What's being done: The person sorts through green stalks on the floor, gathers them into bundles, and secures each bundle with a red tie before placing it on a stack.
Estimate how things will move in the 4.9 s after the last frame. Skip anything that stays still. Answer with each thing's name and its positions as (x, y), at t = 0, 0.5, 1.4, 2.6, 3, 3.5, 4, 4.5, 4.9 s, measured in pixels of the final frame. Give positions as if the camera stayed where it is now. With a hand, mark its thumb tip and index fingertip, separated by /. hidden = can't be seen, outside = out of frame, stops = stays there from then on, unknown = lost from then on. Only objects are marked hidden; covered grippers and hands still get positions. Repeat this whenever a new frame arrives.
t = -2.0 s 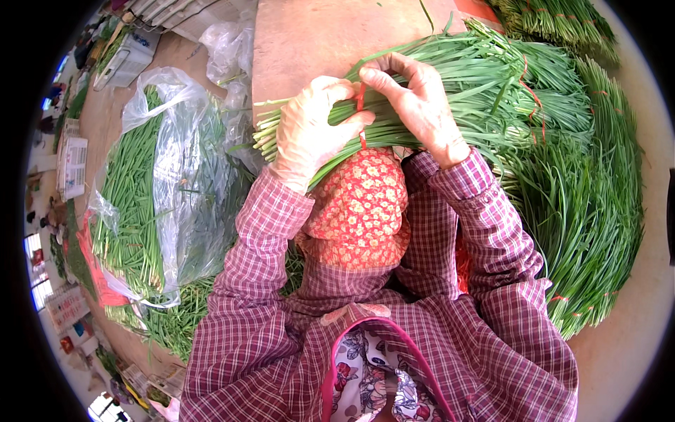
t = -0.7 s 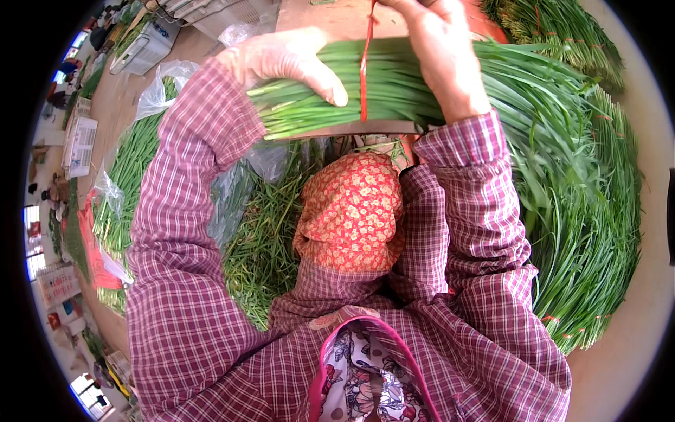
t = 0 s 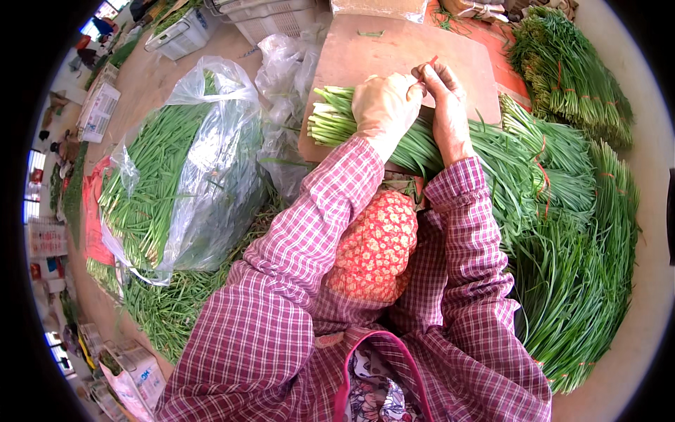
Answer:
large bundle of green stalks with red tie: (417, 137) (424, 135) (339, 85) (417, 40) (427, 53) (444, 118) (451, 127) (458, 118) (472, 121)
left hand: (423, 84)/(412, 89) (406, 104)/(405, 98) (313, 102)/(405, 131) (429, 62)/(424, 44) (456, 45)/(452, 25) (396, 152)/(405, 69) (382, 148)/(400, 81) (402, 139)/(407, 95) (399, 126)/(401, 93)
right hand: (427, 68)/(418, 68) (434, 66)/(431, 67) (442, 42)/(415, 47) (471, 45)/(451, 43) (471, 81)/(457, 75) (432, 89)/(423, 93) (431, 72)/(421, 70) (427, 54)/(416, 54) (420, 73)/(412, 76)

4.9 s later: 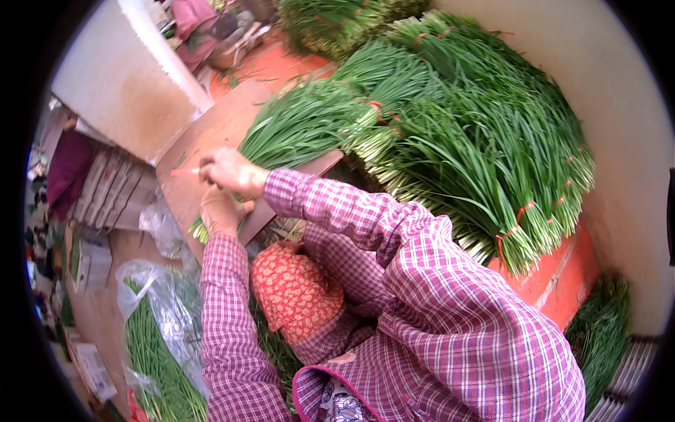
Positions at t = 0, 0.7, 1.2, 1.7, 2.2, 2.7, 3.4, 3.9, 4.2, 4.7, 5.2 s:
large bundle of green stalks with red tie: (272, 148) (293, 143) (437, 78) (538, 28) hidden hidden hidden hidden hidden hidden hidden
red plastic tie strip: hidden hidden hidden hidden hidden hidden hidden hidden (277, 173) (271, 158) (260, 174)
left hand: (245, 202)/(224, 183) (253, 203)/(229, 166) (335, 93)/(357, 12) (317, 124)/(329, 56) (294, 279)/(282, 244) (272, 299)/(265, 278) (269, 303)/(265, 284) (281, 303)/(271, 285) (279, 299)/(262, 279) (237, 362)/(210, 358) (220, 393)/(200, 402)
right hand: (202, 175)/(203, 179) (267, 200)/(254, 156) (393, 108)/(380, 62) outside (322, 141)/(316, 139) (385, 253)/(384, 251) (412, 263)/(419, 254) (382, 237)/(384, 235) (273, 150)/(276, 155) (244, 115)/(244, 111) (153, 259)/(151, 256)

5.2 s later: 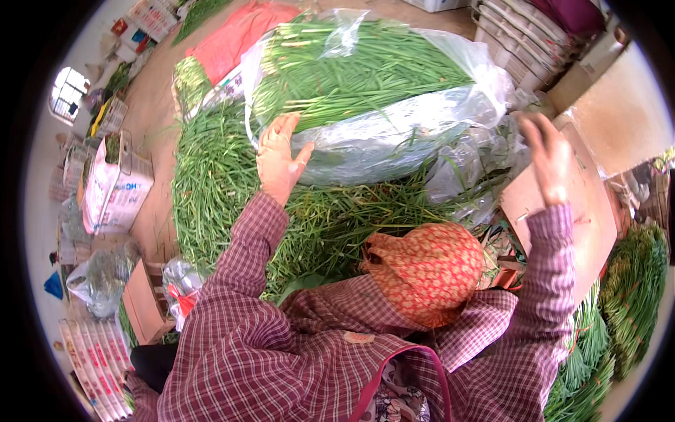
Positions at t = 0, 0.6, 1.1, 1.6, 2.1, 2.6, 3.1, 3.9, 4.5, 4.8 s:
loose handful of green stalks: hidden (356, 112) (352, 124) (378, 152) (516, 92) (442, 149) (377, 169) (331, 140) (314, 135) (329, 144)
left hand: (311, 145)/(296, 114) (297, 156)/(269, 124) (304, 162)/(291, 140) (313, 217)/(307, 191) (305, 128)/(304, 95) (373, 85)/(434, 93) (350, 227)/(393, 196) (309, 181)/(334, 161) (296, 178)/(304, 169) (306, 185)/(311, 181)
right hand: (524, 123)/(520, 115) (318, 136)/(318, 109) (316, 153)/(306, 125) (343, 188)/(334, 185) (547, 75)/(553, 39) (568, 102)/(534, 64) (495, 118)/(427, 83) (479, 137)/(461, 142) (396, 147)/(437, 112) (385, 134)/(408, 121)

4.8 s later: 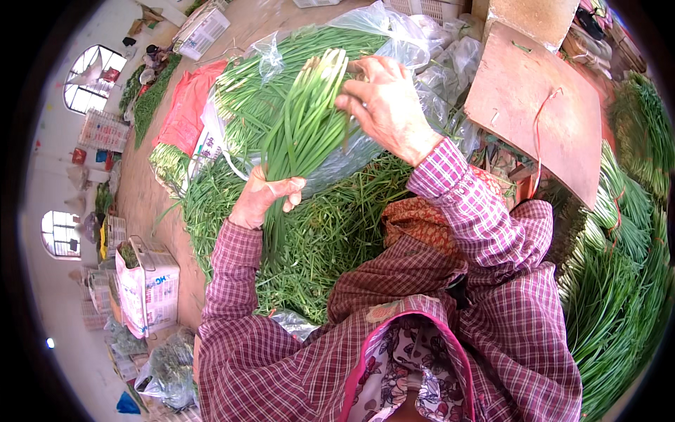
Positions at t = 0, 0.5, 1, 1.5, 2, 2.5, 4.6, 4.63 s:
loose handful of green stalks: (298, 139) (295, 142) (310, 142) (268, 156) (277, 149) (290, 148) (286, 159) (286, 158)
left hand: (298, 181)/(302, 178) (289, 189)/(293, 183) (300, 189)/(303, 180) (268, 200)/(274, 177) (268, 193)/(271, 184) (274, 185)/(277, 161) (227, 174)/(263, 135) (226, 174)/(263, 135)
right hand: (333, 107)/(347, 90) (381, 72)/(383, 60) (366, 72)/(354, 60) (465, 68)/(475, 60) (436, 64)/(421, 69) (344, 110)/(360, 89) (409, 94)/(418, 96) (408, 94)/(418, 94)

